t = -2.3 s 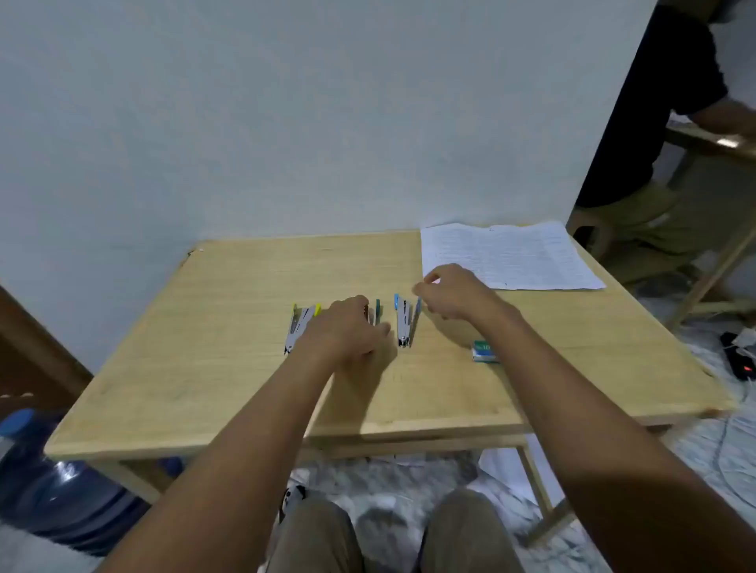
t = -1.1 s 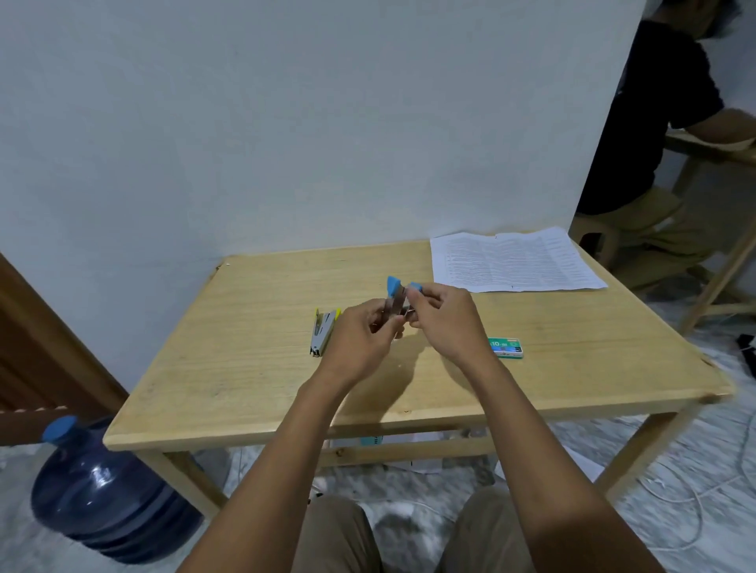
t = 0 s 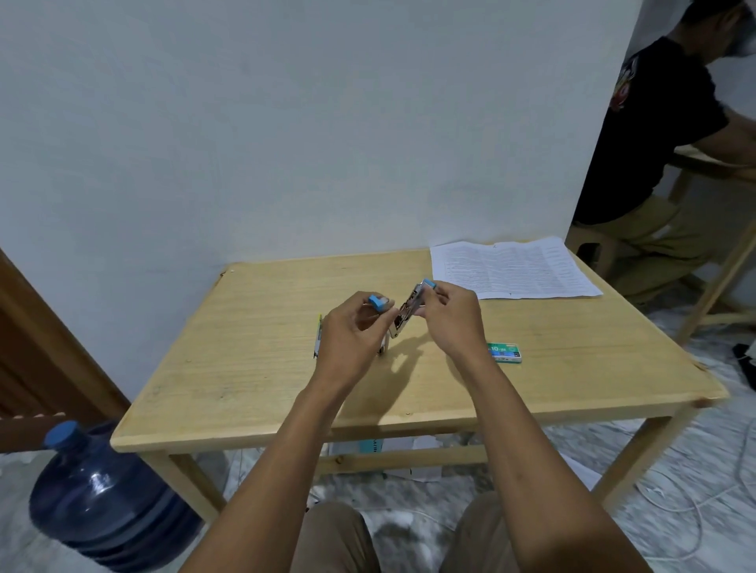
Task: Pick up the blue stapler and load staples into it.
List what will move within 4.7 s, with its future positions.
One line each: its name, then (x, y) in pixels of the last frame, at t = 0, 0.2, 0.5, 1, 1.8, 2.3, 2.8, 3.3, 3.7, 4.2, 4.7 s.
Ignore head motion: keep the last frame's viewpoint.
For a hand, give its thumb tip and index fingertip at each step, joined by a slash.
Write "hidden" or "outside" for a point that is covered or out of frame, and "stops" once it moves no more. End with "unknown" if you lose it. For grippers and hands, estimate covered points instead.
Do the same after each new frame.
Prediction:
blue stapler: (402, 312) (411, 315) (405, 337) (373, 349) (363, 350) (364, 349) (360, 349) (356, 350) (357, 354) (360, 353) (394, 312)
left hand: (395, 311)/(392, 308) (384, 324)/(387, 324) (393, 319)/(410, 338) (375, 295)/(391, 315) (367, 294)/(381, 321) (363, 295)/(376, 317) (365, 295)/(378, 315) (360, 296)/(377, 313) (363, 304)/(380, 318) (367, 304)/(382, 318) (393, 314)/(393, 316)
right hand: (426, 289)/(415, 302) (442, 292)/(431, 303) (423, 288)/(415, 291) (395, 298)/(379, 290) (375, 308)/(365, 307) (368, 316)/(374, 320) (383, 301)/(368, 287) (374, 298)/(366, 312) (382, 304)/(374, 323) (396, 294)/(372, 309) (396, 319)/(383, 302)

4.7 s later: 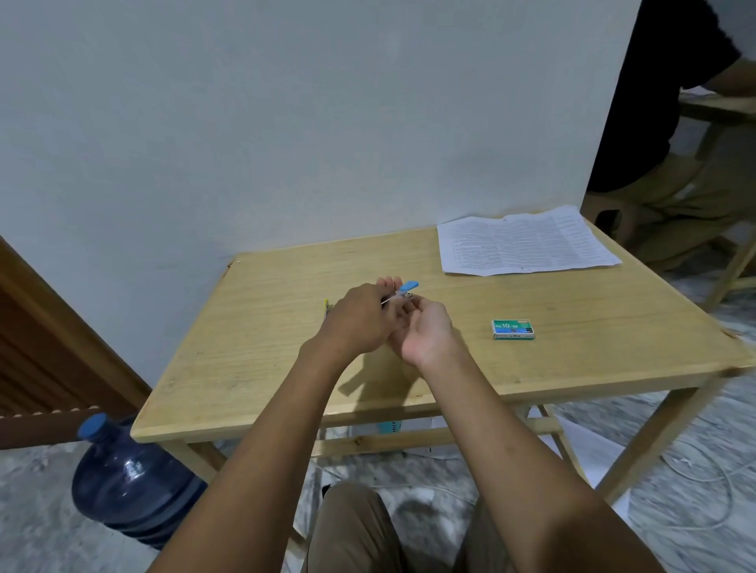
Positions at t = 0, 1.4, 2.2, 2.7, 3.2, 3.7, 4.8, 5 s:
blue stapler: (399, 294) (418, 320) (397, 340) (397, 340) (397, 340) (397, 340) (397, 340) (395, 354)
green staple box: (513, 328) (513, 328) (517, 327) (507, 329) (512, 332) (495, 333) (511, 331) (511, 331)
strip of staples: hidden hidden hidden hidden hidden hidden (515, 296) (497, 302)
left hand: (398, 296)/(399, 298) (418, 315)/(421, 334) (504, 331)/(481, 306) (499, 334)/(486, 320) (484, 335)/(483, 322) (485, 336)/(481, 325) (436, 286)/(420, 273) (416, 325)/(395, 334)
right hand: (402, 301)/(387, 284) (504, 297)/(488, 289) (524, 317)/(533, 324) (519, 321)/(515, 323) (518, 337)/(515, 319) (479, 331)/(489, 336) (513, 301)/(518, 302) (491, 308)/(498, 299)

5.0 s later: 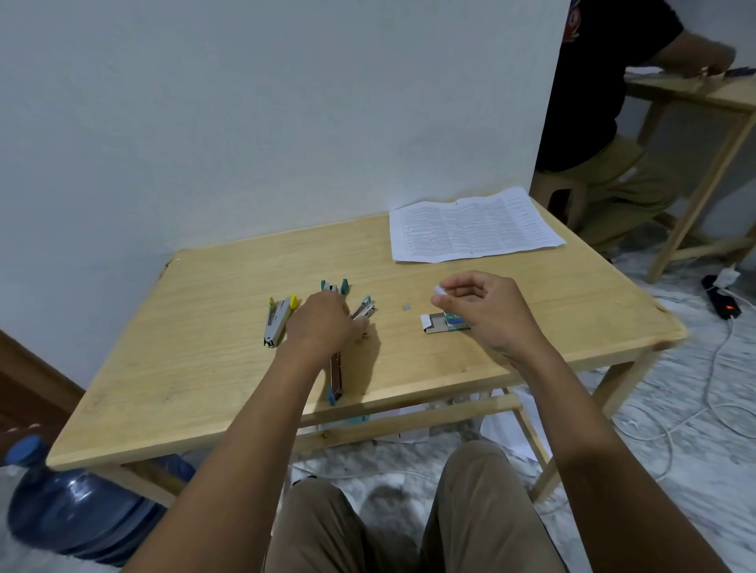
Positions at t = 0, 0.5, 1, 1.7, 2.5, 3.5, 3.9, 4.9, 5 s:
blue stapler: (341, 350) (349, 340) (348, 337) (349, 345) (354, 354) (357, 362) stops
strip of staples: (439, 289) (404, 302) hidden hidden hidden hidden hidden hidden hidden
left hand: (363, 318)/(343, 327) (358, 301)/(358, 320) (355, 294)/(373, 307) (369, 300)/(379, 314) (368, 313)/(382, 326) (371, 326)/(384, 333) (366, 319)/(386, 327) stops
right hand: (434, 297)/(441, 287) (404, 301)/(402, 292) (369, 289)/(360, 288) (370, 306)/(359, 309) (374, 308)/(372, 310) (391, 321)/(374, 316) (396, 309)/(385, 306) (373, 326)/(367, 314) (373, 324)/(367, 313)

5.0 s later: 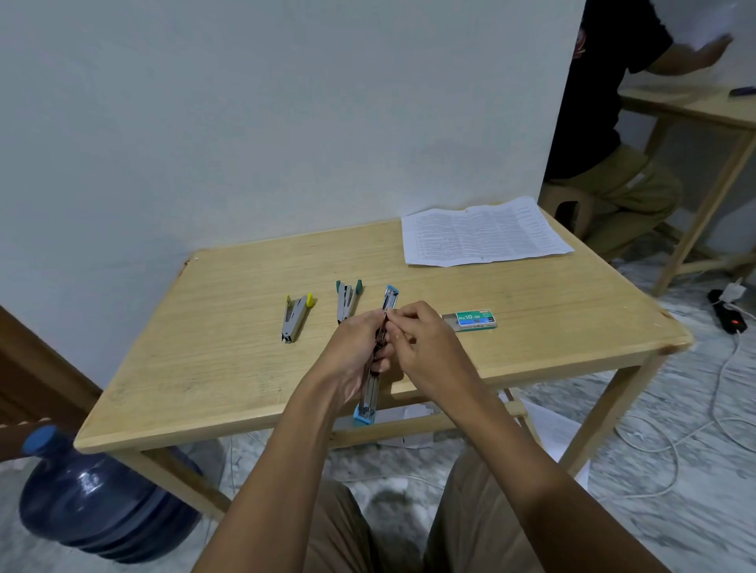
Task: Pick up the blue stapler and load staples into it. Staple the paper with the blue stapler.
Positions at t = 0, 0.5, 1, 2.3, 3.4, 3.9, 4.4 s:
blue stapler: (377, 354) (378, 356) (367, 332) (376, 311) (513, 269) (507, 258) (451, 242)
printed paper sheet: (482, 233) (482, 233) (482, 233) (482, 233) (482, 227) (445, 227) (350, 216)
left hand: (386, 314)/(400, 327) (389, 316)/(403, 330) (356, 292)/(375, 290) (382, 302)/(398, 310) (429, 248)/(410, 256) (396, 228)/(399, 231) (305, 224)/(319, 215)
right hand: (389, 322)/(384, 312) (399, 310)/(395, 309) (365, 352)/(377, 334) (376, 266)/(365, 283) (497, 229)/(492, 258) (477, 250)/(490, 276) (434, 245)/(452, 252)

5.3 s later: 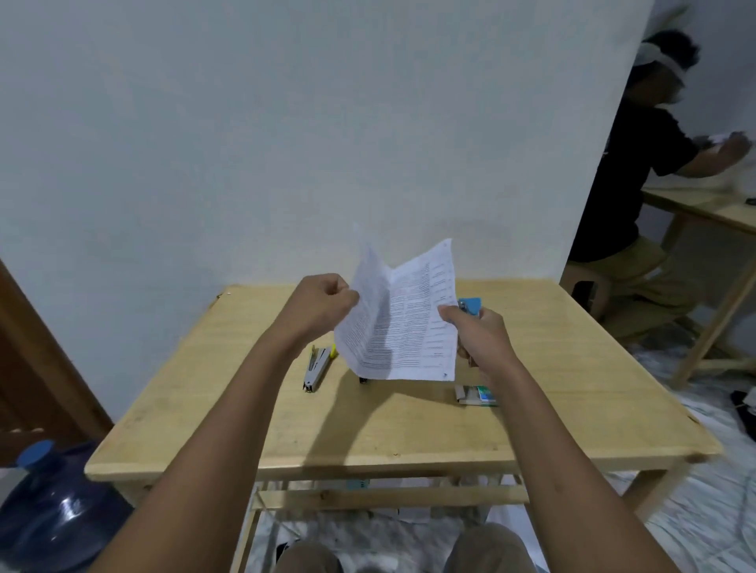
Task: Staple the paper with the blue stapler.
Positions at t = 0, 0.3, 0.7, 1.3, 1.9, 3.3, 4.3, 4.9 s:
blue stapler: (470, 310) (463, 316) (468, 327) (467, 337) (436, 357) (395, 392) (395, 393) (452, 341)
printed paper sheet: (399, 313) (400, 305) (393, 319) (410, 294) (383, 261) (401, 274) (402, 279) (389, 288)
left hand: (353, 297)/(344, 305) (418, 297)/(414, 319) (359, 314)/(357, 319) (395, 332)/(400, 342) (368, 316)/(373, 327) (379, 329)/(377, 355) (377, 319)/(378, 348) (363, 319)/(367, 338)
right hand: (443, 308)/(448, 318) (421, 304)/(411, 313) (431, 308)/(410, 319) (439, 313)/(440, 332) (404, 335)/(416, 366) (384, 344)/(378, 377) (377, 344)/(367, 355) (419, 322)/(414, 347)

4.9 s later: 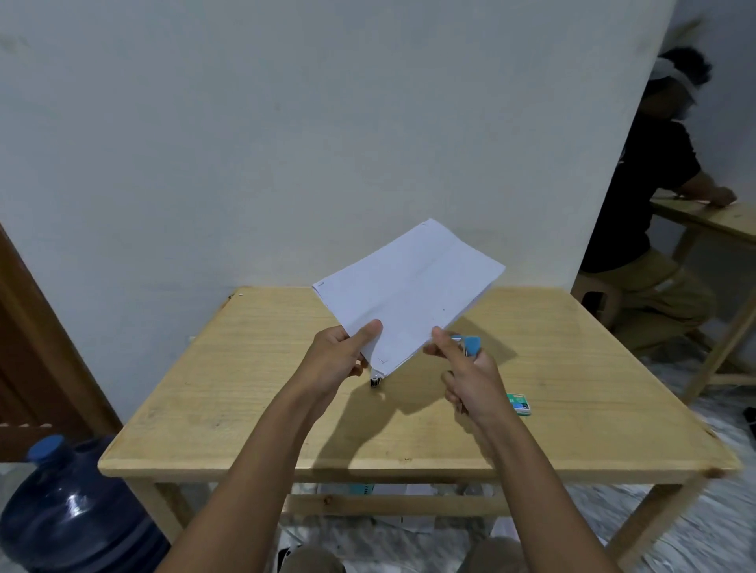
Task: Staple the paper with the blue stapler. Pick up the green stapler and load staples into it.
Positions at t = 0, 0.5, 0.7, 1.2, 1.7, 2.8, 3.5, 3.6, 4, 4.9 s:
blue stapler: (468, 347) (501, 332) (536, 337) (555, 327) (526, 327) (404, 307) stops
green stapler: (376, 380) (376, 380) (376, 380) hidden hidden (385, 355) (392, 358) (391, 360) (399, 364) (412, 388)
printed paper sheet: (408, 292) (438, 294) (457, 289) (498, 305) (501, 307) (488, 308) stops
left hand: (378, 322)/(382, 341) (383, 318)/(386, 327) (408, 308)/(405, 316) (451, 300)/(446, 301) (475, 323)/(468, 313) (395, 352)/(380, 343) (405, 360)/(393, 333) (406, 367)/(394, 336) (409, 358)/(412, 356) (372, 363)/(407, 385)
right hand: (435, 327)/(428, 352) (473, 328)/(477, 343) (511, 327)/(513, 348) (531, 324)/(536, 333) (512, 330)/(512, 333) (403, 307)/(415, 316) (400, 333)/(398, 353) (402, 339)/(397, 352) (412, 346)/(413, 337) (443, 340)/(438, 343)

